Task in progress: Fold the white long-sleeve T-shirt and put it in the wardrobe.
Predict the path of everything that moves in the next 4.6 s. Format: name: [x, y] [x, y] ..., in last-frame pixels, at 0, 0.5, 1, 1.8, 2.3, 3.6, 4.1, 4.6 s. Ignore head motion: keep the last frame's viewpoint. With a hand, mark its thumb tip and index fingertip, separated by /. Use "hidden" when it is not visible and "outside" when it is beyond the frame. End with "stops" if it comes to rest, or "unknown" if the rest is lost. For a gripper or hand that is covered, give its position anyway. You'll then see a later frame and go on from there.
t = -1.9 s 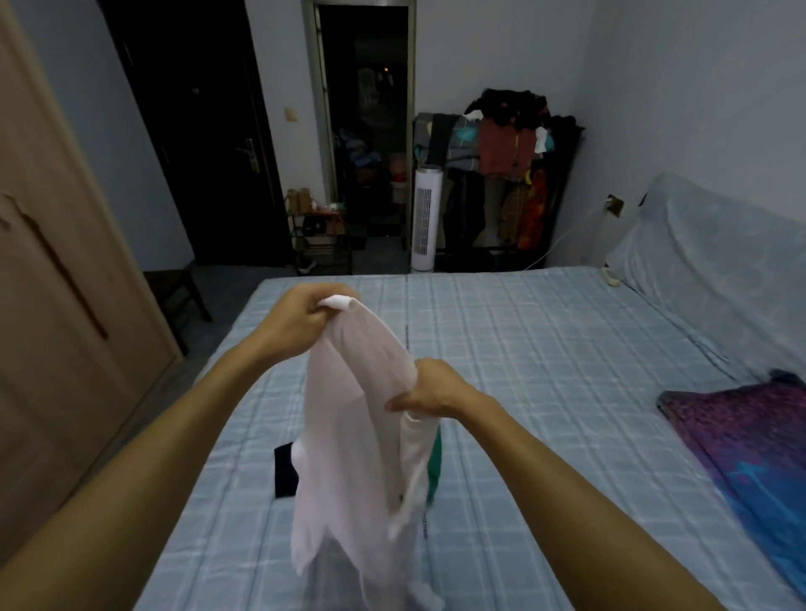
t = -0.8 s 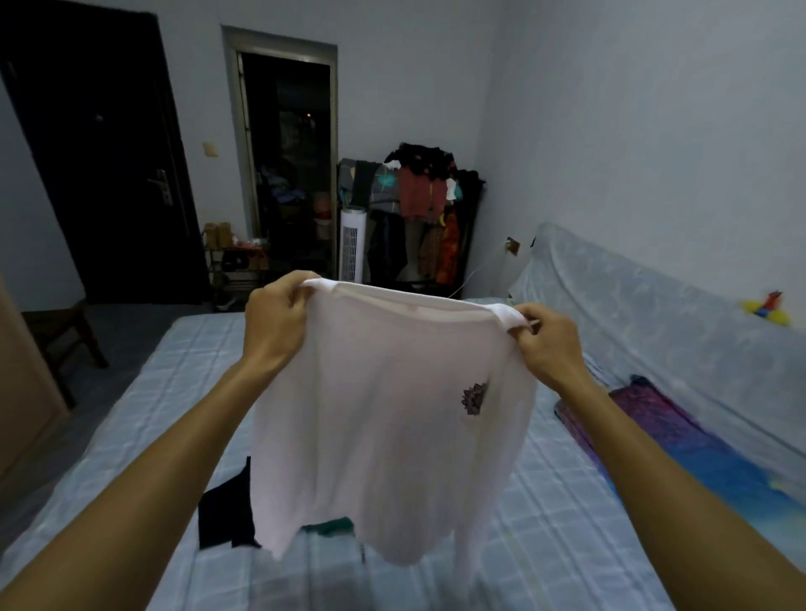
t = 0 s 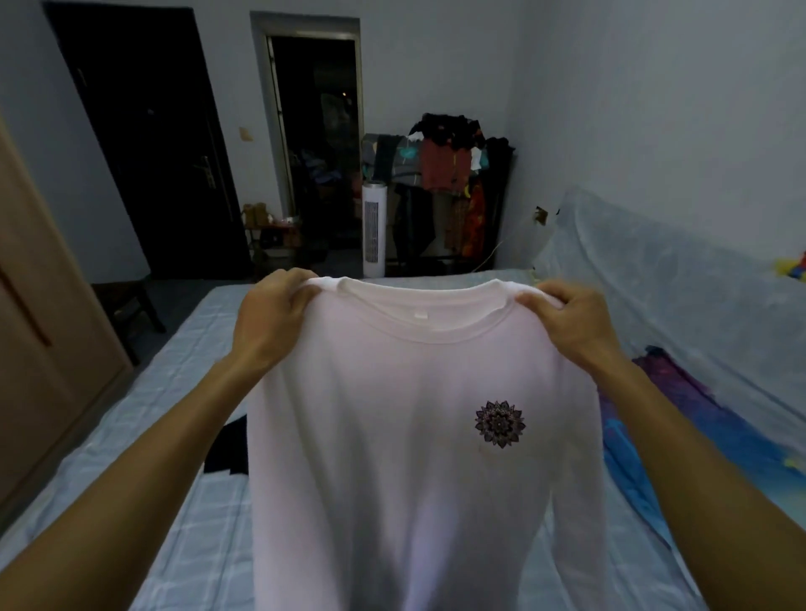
white long-sleeve T-shirt: [416, 454] [420, 412] [420, 391] [420, 445] [420, 458] [408, 453] [409, 447] [406, 443]
left hand: [307, 284]/[314, 277] [370, 335]/[372, 340] [384, 330]/[385, 334] [442, 418]/[440, 406] [459, 482]/[457, 467] [430, 493]/[423, 493] [371, 480]/[362, 469] [392, 460]/[383, 451]
right hand: [518, 291]/[520, 299] [483, 339]/[485, 347] [457, 330]/[461, 338] [474, 409]/[483, 410] [522, 494]/[535, 501] [455, 490]/[452, 490] [430, 474]/[424, 475] [436, 477]/[432, 475]

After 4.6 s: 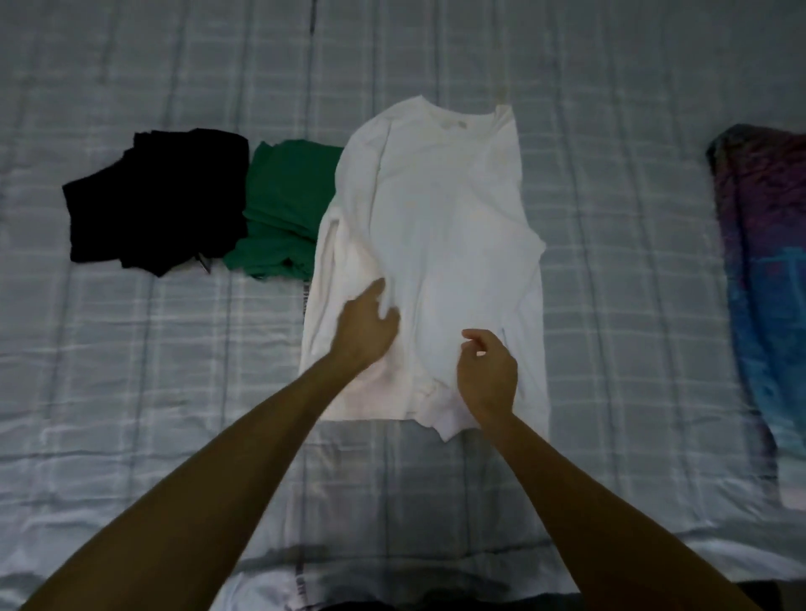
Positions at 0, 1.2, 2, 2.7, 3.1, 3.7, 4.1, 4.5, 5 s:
white long-sleeve T-shirt: [426, 271] [454, 292] [490, 284] [505, 290] [498, 292] [509, 338] [485, 332] [490, 341] [483, 355]
left hand: [395, 305]/[379, 277] [488, 384]/[478, 422] [513, 362]/[509, 334] [458, 441]/[476, 385] [445, 429]/[469, 391] [473, 339]/[486, 309] [441, 429]/[467, 381] [460, 414]/[473, 386] [461, 348]/[465, 291]
right hand: [473, 341]/[464, 331] [539, 365]/[546, 350] [535, 404]/[529, 389] [473, 455]/[492, 392] [499, 428]/[495, 397] [554, 365]/[551, 324] [469, 434]/[485, 382] [481, 415]/[481, 390] [506, 339]/[512, 303]

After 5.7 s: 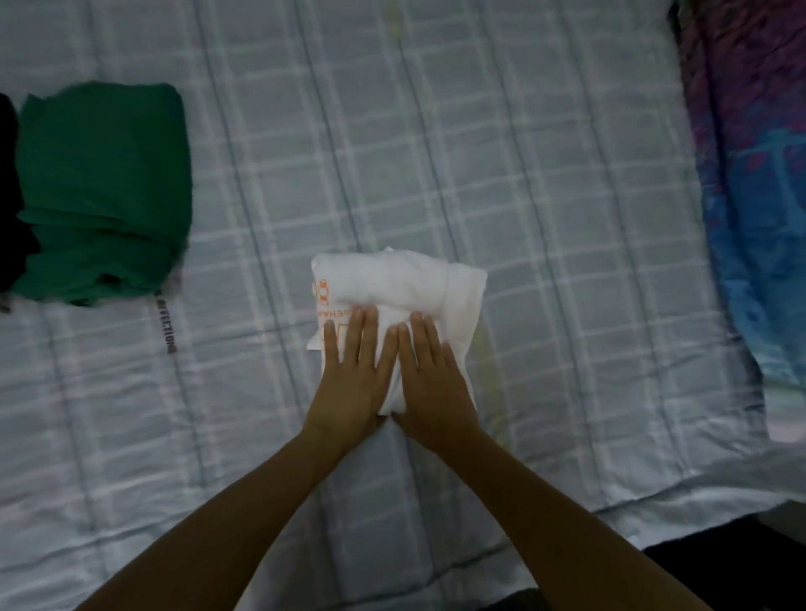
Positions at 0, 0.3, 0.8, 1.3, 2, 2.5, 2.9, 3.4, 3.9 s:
white long-sleeve T-shirt: [397, 315] [395, 310] [191, 338] hidden hidden hidden hidden hidden hidden
left hand: [383, 402]/[384, 327] [378, 383]/[383, 325] [237, 409]/[256, 306] unknown
right hand: [382, 397]/[405, 329] [395, 386]/[406, 329] [345, 398]/[317, 304] unknown

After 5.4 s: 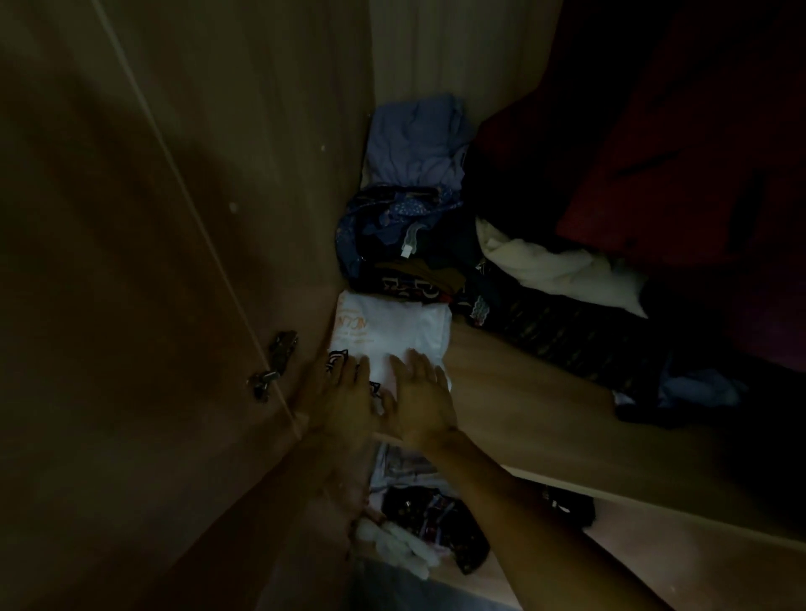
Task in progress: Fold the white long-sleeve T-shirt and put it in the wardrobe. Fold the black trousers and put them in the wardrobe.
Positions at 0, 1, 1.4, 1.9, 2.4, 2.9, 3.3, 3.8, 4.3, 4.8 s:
white long-sleeve T-shirt: [388, 343] outside hidden hidden hidden hidden hidden hidden hidden hidden
left hand: [375, 404]/[360, 382] outside unknown
right hand: [384, 384]/[395, 350] outside unknown

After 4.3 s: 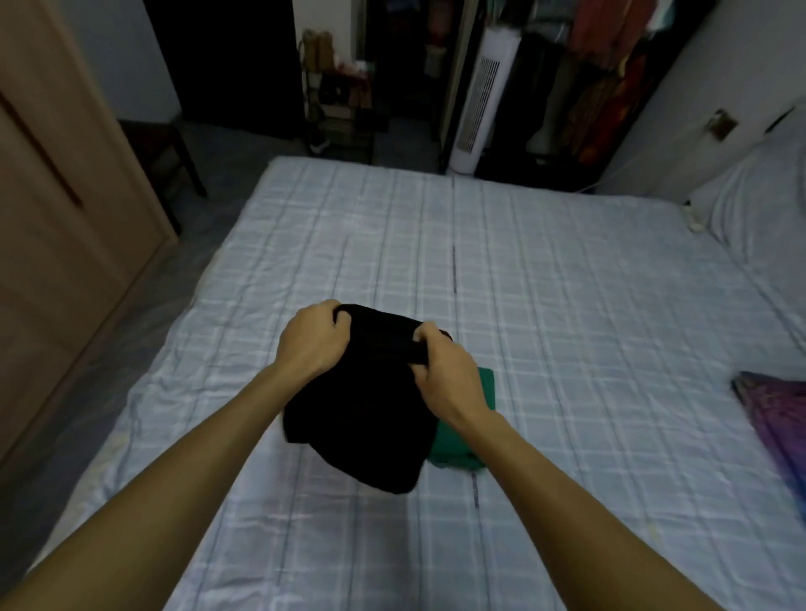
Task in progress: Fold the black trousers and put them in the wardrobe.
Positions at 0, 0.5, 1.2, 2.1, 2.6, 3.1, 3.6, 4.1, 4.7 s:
black trousers: [365, 397] [392, 360] [345, 384] [387, 381] [348, 365] [389, 351] [385, 37] [375, 83] [371, 541]
left hand: [340, 310]/[337, 332] [364, 203]/[396, 204] [281, 290]/[295, 242] [446, 88]/[453, 144] [423, 139]/[410, 80] [202, 195]/[234, 198] outside outside outside
right hand: [410, 356]/[417, 347] [451, 328]/[453, 342] [547, 296]/[566, 359] [513, 221]/[538, 151] [428, 342]/[430, 321] [514, 215]/[506, 211] outside [583, 43]/outside outside/[446, 597]

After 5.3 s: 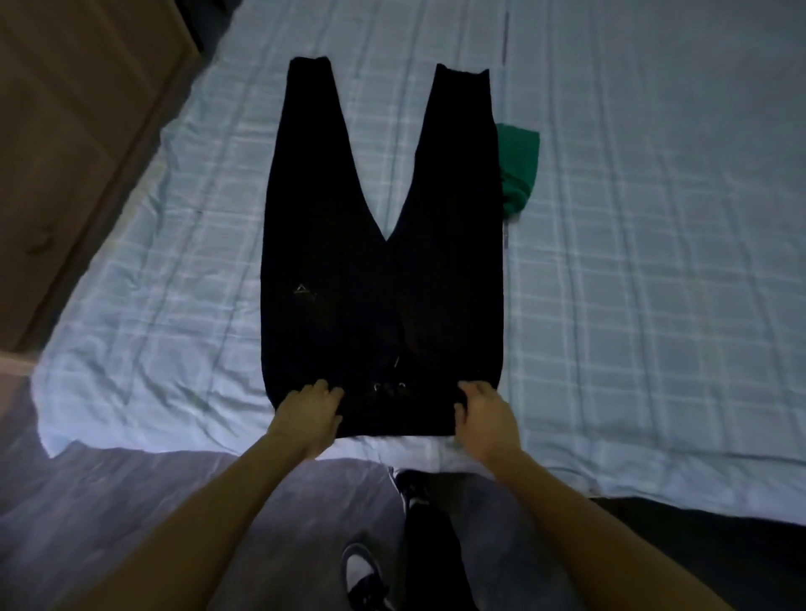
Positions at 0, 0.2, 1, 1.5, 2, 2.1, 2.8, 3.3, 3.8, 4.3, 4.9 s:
black trousers: [384, 271] [387, 274] [301, 261] [338, 294] [338, 294] [338, 294] [385, 257] [372, 255] [360, 274] [352, 296] [346, 285]
left hand: [341, 410]/[341, 389] [385, 396]/[388, 360] [297, 459]/[307, 456] [297, 298]/[305, 290] [362, 168]/[359, 150] [366, 165]/[363, 145] [337, 106]/[340, 119] [290, 121]/[291, 127] [309, 151]/[312, 154] [263, 203]/[263, 217] [284, 280]/[273, 286]
right hand: [459, 404]/[460, 384] [459, 386]/[491, 377] [292, 392]/[302, 388] [365, 270]/[364, 275] [405, 159]/[417, 162] [408, 149]/[430, 152] [363, 38]/[368, 24] [321, 90]/[327, 78] [313, 133]/[316, 127] [308, 195]/[309, 178] [322, 272]/[326, 248]

